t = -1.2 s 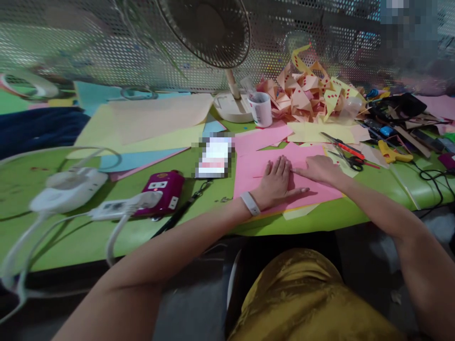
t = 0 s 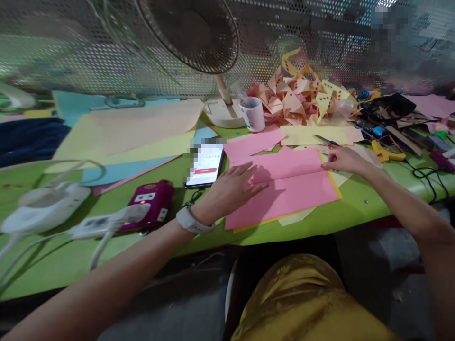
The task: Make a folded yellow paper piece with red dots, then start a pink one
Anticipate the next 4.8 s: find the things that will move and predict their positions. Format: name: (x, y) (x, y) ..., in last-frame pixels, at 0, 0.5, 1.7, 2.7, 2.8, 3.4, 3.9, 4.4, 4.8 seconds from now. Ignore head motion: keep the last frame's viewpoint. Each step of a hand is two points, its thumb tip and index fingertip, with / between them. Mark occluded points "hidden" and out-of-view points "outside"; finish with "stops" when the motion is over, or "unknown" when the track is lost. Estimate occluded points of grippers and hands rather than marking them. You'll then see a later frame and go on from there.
right hand: (322, 167)/(329, 169) (312, 174)/(316, 172) (297, 175)/(299, 177) (295, 177)/(293, 170) (291, 188)/(288, 168) (293, 190)/(286, 172) stops

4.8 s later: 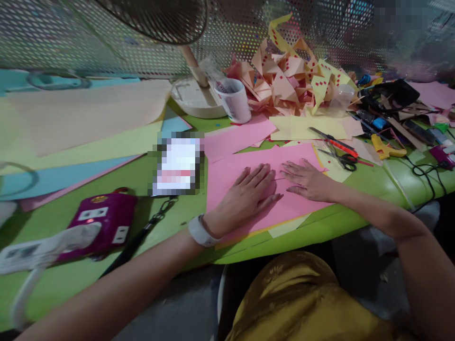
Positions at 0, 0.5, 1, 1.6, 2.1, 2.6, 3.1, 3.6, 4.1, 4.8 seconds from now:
left hand: (278, 196)/(276, 173) (281, 203)/(277, 172) (281, 203)/(277, 172) (281, 205)/(276, 174) (262, 212)/(255, 175) (260, 211)/(248, 176) (305, 192)/(289, 158) (292, 199)/(276, 162) (271, 204)/(254, 167) (268, 207)/(252, 167)
right hand: (287, 191)/(278, 174) (287, 191)/(277, 174) (287, 191)/(277, 174) (296, 195)/(288, 169) (311, 193)/(307, 164) (289, 192)/(284, 163) (291, 194)/(274, 174) (284, 195)/(277, 168) (309, 188)/(307, 161) (258, 186)/(276, 183)

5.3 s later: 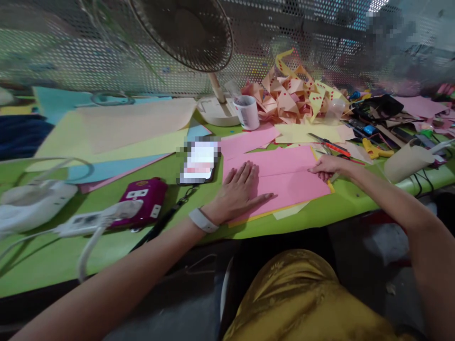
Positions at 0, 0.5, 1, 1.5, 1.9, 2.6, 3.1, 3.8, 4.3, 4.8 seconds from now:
folded pink paper: (279, 161) (278, 161) (277, 158) (269, 143) (278, 158) (276, 163) (276, 162) (276, 160) (277, 159) (284, 158)
left hand: (271, 197)/(257, 167) (269, 185)/(265, 165) (269, 168)/(270, 166) (276, 151)/(282, 159) (267, 146)/(258, 158) (276, 162)/(263, 170) (274, 159)/(270, 166) (272, 158)/(268, 165) (277, 166)/(276, 164) (281, 176)/(287, 174)
right hand: (306, 174)/(318, 177) (297, 165)/(306, 169) (288, 171)/(289, 172) (282, 161)/(281, 160) (303, 138)/(293, 133) (302, 155)/(284, 149) (282, 184)/(269, 188) (284, 182)/(269, 182) (286, 180)/(272, 181) (281, 167)/(283, 156)

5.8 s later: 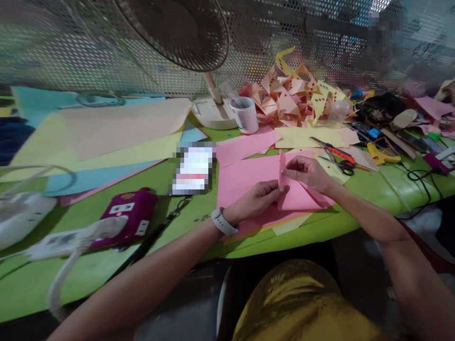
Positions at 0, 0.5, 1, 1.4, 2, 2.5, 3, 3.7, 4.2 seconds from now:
folded pink paper: (295, 189) (296, 188) (296, 189) (268, 160) (271, 163) (272, 163) (267, 157) (270, 161) (273, 162)
left hand: (292, 187)/(278, 203) (293, 191)/(280, 204) (292, 190)/(280, 203) (265, 164)/(266, 166) (267, 165)/(267, 170) (269, 166)/(266, 173) (264, 161)/(260, 171) (268, 163)/(265, 170) (283, 176)/(276, 176)
right hand: (281, 174)/(286, 172) (280, 176)/(285, 176) (280, 174)/(283, 174) (298, 151)/(291, 154) (291, 156)/(289, 167) (294, 155)/(290, 167) (294, 153)/(287, 165) (285, 163)/(289, 169) (282, 168)/(286, 175)

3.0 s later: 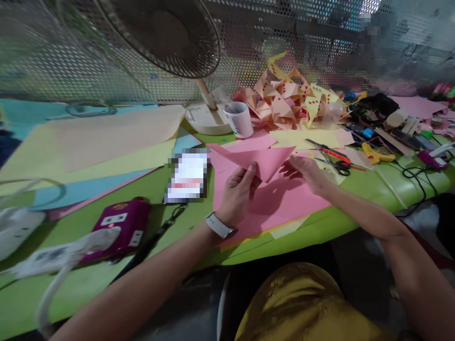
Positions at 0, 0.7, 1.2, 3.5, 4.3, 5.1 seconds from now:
folded pink paper: (262, 161) (264, 164) (268, 165) (268, 165) (270, 157) (265, 156)
left hand: (259, 164)/(255, 175) (263, 167)/(260, 174) (278, 178)/(272, 179) (274, 182)/(271, 168) (271, 168)/(269, 177) (266, 166)/(267, 175)
right hand: (288, 156)/(282, 168) (280, 166)/(285, 172) (278, 171)/(282, 178) (286, 164)/(286, 150) (280, 165)/(292, 168) (349, 159)/(347, 160)

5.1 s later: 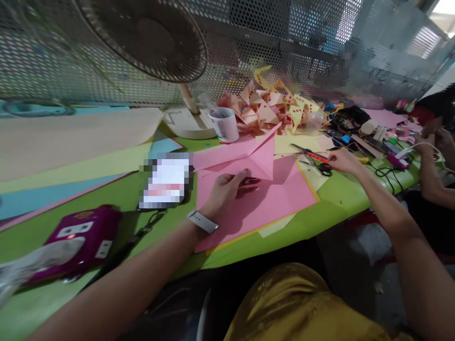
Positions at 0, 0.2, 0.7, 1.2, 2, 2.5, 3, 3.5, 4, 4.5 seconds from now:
folded pink paper: (252, 159) (251, 159) (252, 159) (252, 158) (243, 152) (242, 156) (221, 144) (204, 140) (208, 143) (211, 144)
black-handled scissors: (320, 167) (320, 167) (320, 165) (326, 165) (276, 147) (272, 152) (261, 162) (253, 178) stops
left hand: (253, 169)/(254, 178) (253, 169)/(254, 178) (253, 169)/(254, 179) (252, 168)/(255, 179) (244, 162)/(248, 173) (256, 170)/(257, 179) (236, 157)/(238, 168) (218, 150)/(218, 160) (225, 151)/(226, 165) (226, 152)/(229, 165)
right hand: (330, 161)/(328, 163) (332, 161)/(330, 162) (328, 169)/(324, 166) (335, 172)/(336, 169) (264, 165)/(276, 153) (260, 167)/(270, 162) (258, 178)/(269, 175) (250, 192)/(266, 191) stops

